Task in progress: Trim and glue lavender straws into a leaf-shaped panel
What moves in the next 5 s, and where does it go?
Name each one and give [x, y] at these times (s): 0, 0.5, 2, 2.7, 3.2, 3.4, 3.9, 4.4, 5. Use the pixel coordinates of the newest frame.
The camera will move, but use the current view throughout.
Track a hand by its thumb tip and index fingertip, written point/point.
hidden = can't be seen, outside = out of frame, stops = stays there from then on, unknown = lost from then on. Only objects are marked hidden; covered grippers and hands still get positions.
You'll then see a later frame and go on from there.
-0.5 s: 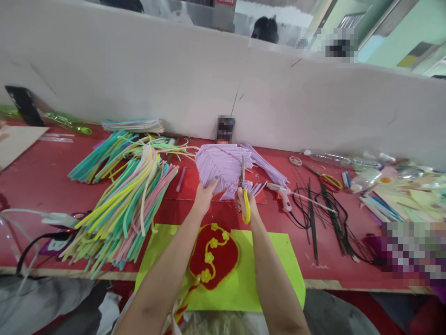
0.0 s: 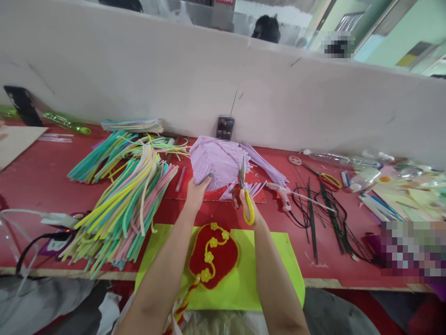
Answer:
right hand: [240, 190]/[230, 194] [240, 190]/[231, 195] [241, 189]/[232, 196] [239, 189]/[233, 198] [242, 190]/[230, 194] [241, 188]/[232, 196] [240, 190]/[230, 195] [241, 189]/[233, 197] [238, 188]/[238, 198]

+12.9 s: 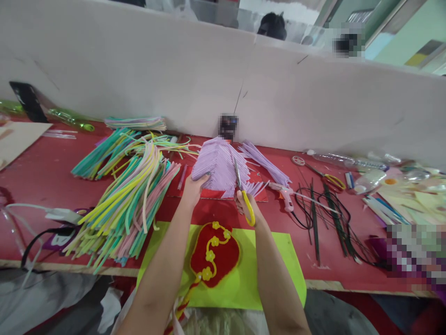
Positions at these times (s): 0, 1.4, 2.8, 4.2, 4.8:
lavender pipe-cleaner leaf panel: [220, 165] [220, 166] [223, 169] [225, 171] [219, 156]
left hand: [211, 175]/[206, 168] [212, 176]/[208, 170] [215, 178]/[211, 172] [220, 163]/[218, 162] [216, 152]/[212, 149]

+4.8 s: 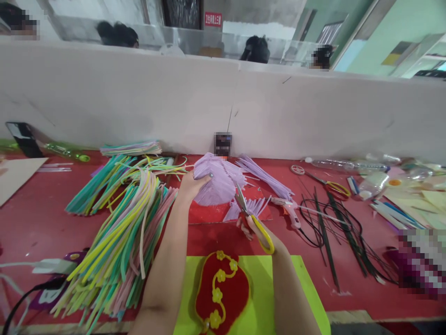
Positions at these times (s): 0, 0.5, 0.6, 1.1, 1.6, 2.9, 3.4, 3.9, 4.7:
lavender pipe-cleaner leaf panel: [217, 180] [210, 174] [209, 175] [209, 175] [214, 180] [220, 193] [221, 191] [221, 191] [224, 194]
scissors with yellow and red handles: [249, 216] [266, 213] [260, 211] [286, 212] [269, 199] hidden [244, 211] stops
left hand: [213, 177]/[209, 173] [206, 172]/[201, 170] [205, 174]/[202, 171] [205, 174]/[202, 173] [209, 177]/[206, 172] [219, 189]/[216, 186] [219, 185]/[216, 182] [220, 185]/[217, 181] [223, 189]/[220, 186]
right hand: [246, 217]/[238, 227] [275, 211]/[252, 228] [270, 204]/[247, 221] [296, 209]/[289, 214] [262, 202]/[252, 209] unknown

